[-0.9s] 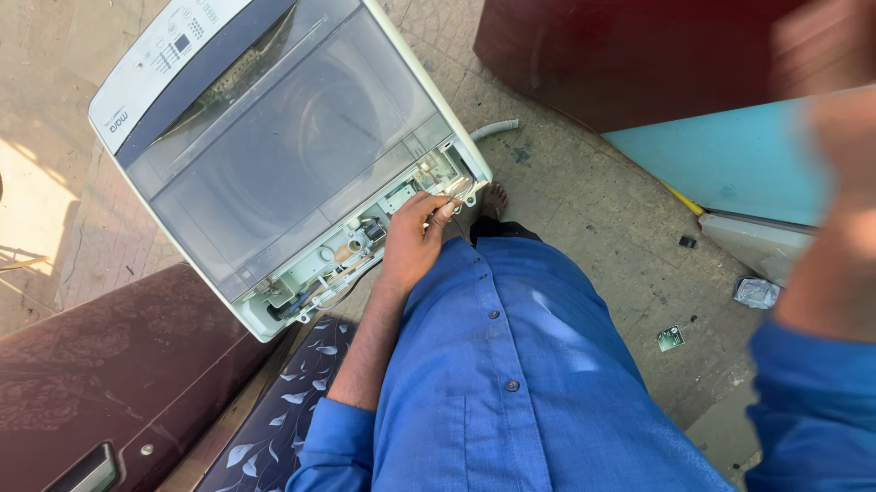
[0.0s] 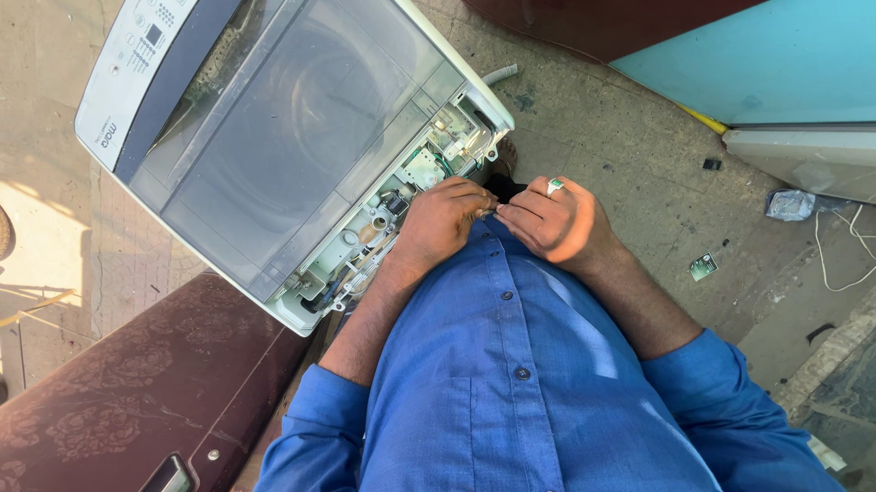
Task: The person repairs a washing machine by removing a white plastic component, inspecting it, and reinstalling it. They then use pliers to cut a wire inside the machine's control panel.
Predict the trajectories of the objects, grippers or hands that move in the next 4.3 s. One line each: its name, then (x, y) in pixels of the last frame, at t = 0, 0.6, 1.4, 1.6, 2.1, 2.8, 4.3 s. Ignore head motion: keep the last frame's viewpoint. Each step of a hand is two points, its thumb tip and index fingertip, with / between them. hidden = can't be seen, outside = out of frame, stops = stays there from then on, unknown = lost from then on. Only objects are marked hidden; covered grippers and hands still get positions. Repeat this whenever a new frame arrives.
thin electrical wires: (490, 212) (492, 205) (493, 203) (494, 201) (489, 198) (488, 205) (470, 197)
left hand: (478, 210)/(489, 204) (483, 208)/(477, 203) (478, 202)/(478, 200) (483, 201)/(482, 198) (476, 197)/(490, 189) (479, 204)/(478, 198) (457, 202)/(474, 191)
right hand: (501, 222)/(503, 211) (502, 219)/(504, 210) (502, 216)/(507, 209) (501, 215)/(509, 209) (505, 207)/(498, 198) (500, 202)/(499, 201) (492, 204)/(483, 192)

